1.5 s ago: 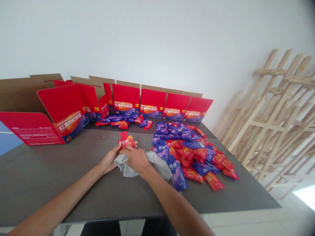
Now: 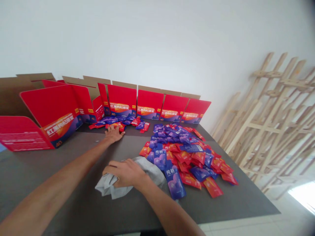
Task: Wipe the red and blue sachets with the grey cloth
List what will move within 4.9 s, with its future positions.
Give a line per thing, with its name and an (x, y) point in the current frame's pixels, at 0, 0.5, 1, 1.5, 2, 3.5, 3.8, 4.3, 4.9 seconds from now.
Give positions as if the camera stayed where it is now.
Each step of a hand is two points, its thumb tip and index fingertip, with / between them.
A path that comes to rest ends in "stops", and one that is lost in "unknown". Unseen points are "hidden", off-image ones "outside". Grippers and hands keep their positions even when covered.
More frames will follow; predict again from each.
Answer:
grey cloth: (130, 178) (131, 178) (132, 177) (132, 177) (132, 177) (137, 165) (135, 172) (137, 171) (137, 166)
red sachet: hidden hidden hidden (123, 128) (122, 129) (118, 162) (122, 146) stops
red sachet: hidden hidden hidden (113, 128) (113, 129) (115, 138) stops
left hand: (125, 131)/(120, 129) (122, 130)/(125, 130) (124, 131)/(128, 130) (125, 132)/(129, 131) (124, 133)/(127, 132) (124, 156)/(128, 158) (118, 149)/(122, 154) (120, 150)/(123, 154) (123, 152)/(126, 142)
right hand: (111, 182)/(103, 174) (113, 179)/(105, 172) (115, 178)/(107, 170) (114, 177)/(108, 170) (114, 177)/(108, 170) (136, 151)/(132, 145) (123, 165)/(115, 161) (124, 163)/(117, 159) (134, 152)/(129, 148)

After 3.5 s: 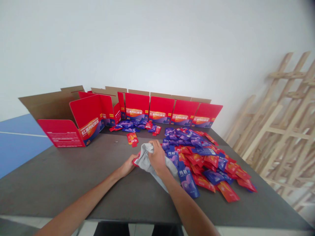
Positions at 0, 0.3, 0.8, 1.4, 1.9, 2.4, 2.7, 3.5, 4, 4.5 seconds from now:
grey cloth: (152, 164) (150, 170) (152, 170) (152, 164) (152, 165) (152, 168) (152, 167) (154, 172) stops
red sachet: (136, 159) (139, 146) (140, 147) (140, 147) (136, 160) (138, 157) (138, 156) (166, 143) stops
red sachet: (132, 139) (132, 139) (132, 139) (132, 139) (132, 139) (132, 139) (132, 139) (132, 139) (135, 142) (126, 145)
left hand: (141, 155)/(145, 157) (136, 149)/(139, 153) (137, 149)/(140, 153) (140, 151)/(142, 143) (142, 152)/(146, 146) (140, 151)/(144, 144) (141, 150)/(144, 143) (168, 139)/(168, 138) (141, 141)/(144, 138) (128, 143)/(126, 141)
right hand: (151, 151)/(147, 146) (140, 163)/(133, 159) (141, 161)/(135, 157) (149, 152)/(145, 148) (150, 154)/(145, 148) (147, 156)/(142, 150) (147, 156)/(142, 149) (138, 170)/(137, 165) (137, 169)/(134, 165) (138, 168)/(133, 165)

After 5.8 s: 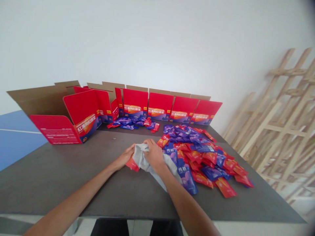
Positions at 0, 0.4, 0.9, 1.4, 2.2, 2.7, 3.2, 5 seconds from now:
grey cloth: (149, 162) (144, 166) (150, 163) (153, 165) (145, 174) (145, 174) (147, 175) (143, 173)
red sachet: (132, 164) (133, 144) (134, 163) (137, 151) (165, 136) (165, 137) (165, 140) (163, 141)
left hand: (138, 148)/(139, 150) (134, 144)/(135, 144) (141, 149)/(147, 151) (138, 145)/(142, 150) (166, 139)/(164, 136) (163, 141)/(163, 139) (164, 142)/(162, 144) (132, 132)/(132, 128)
right hand: (147, 150)/(143, 145) (140, 157)/(134, 151) (147, 149)/(143, 144) (141, 150)/(139, 147) (125, 177)/(123, 169) (124, 176)/(125, 168) stops

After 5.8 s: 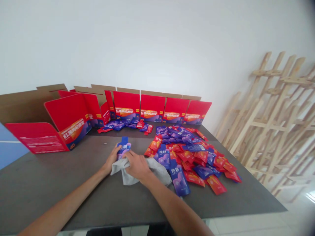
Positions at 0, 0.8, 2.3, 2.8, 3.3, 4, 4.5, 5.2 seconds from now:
grey cloth: (139, 172) (137, 173) (141, 167) (140, 173) (146, 174) (141, 172) stops
blue sachet: (123, 149) (126, 149) (126, 157) (124, 145) (167, 144) (162, 143) stops
left hand: (122, 146)/(125, 144) (125, 149)/(129, 150) (128, 150)/(138, 153) (124, 135)/(134, 136) (172, 150)/(174, 143) (138, 134)/(142, 128) (147, 136)/(148, 136) (142, 133)/(141, 131)
right hand: (127, 165)/(123, 159) (130, 162)/(128, 156) (136, 158)/(133, 153) (124, 172)/(120, 167) (123, 171)/(119, 163) (123, 173)/(122, 167) stops

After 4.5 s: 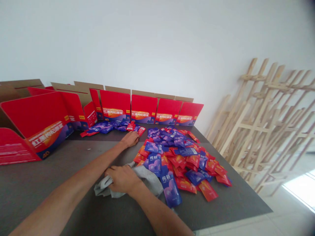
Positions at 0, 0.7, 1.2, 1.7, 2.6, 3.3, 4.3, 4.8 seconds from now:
red sachet: (140, 132) (138, 134) (137, 132) (108, 158) (110, 158) (112, 160) (111, 161) (106, 156)
left hand: (138, 139)/(139, 140) (132, 136)/(131, 134) (131, 134)/(132, 134) (111, 141)/(111, 144) (106, 155)/(123, 153) (109, 156)/(125, 154) (109, 155)/(124, 153) (110, 156)/(110, 149)
right hand: (108, 185)/(106, 176) (109, 182)/(108, 175) (108, 185)/(107, 177) (112, 178)/(108, 171) (118, 171)/(114, 166) (118, 169)/(116, 165) (118, 172)/(114, 167) (117, 171)/(113, 167)

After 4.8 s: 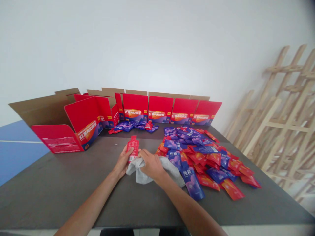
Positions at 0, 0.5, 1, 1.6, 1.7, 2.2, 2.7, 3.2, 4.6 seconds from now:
grey cloth: (150, 171) (152, 169) (153, 167) (154, 171) (155, 172) (155, 175) (152, 173) (152, 173) (153, 168)
red sachet: (132, 149) (134, 165) (135, 166) (164, 139) (178, 142) (182, 149) stops
red sachet: (149, 125) (149, 125) (149, 125) (149, 125) (149, 125) (149, 125) (149, 125) (145, 130) (137, 163)
left hand: (136, 149)/(135, 144) (141, 157)/(146, 150) (141, 158)/(146, 152) (166, 144)/(167, 133) (178, 149)/(180, 137) (173, 139)/(175, 134) (151, 133)/(149, 130) (147, 135)/(144, 130) (137, 159)/(144, 151)
right hand: (142, 163)/(138, 158) (148, 156)/(145, 152) (149, 154)/(146, 150) unknown

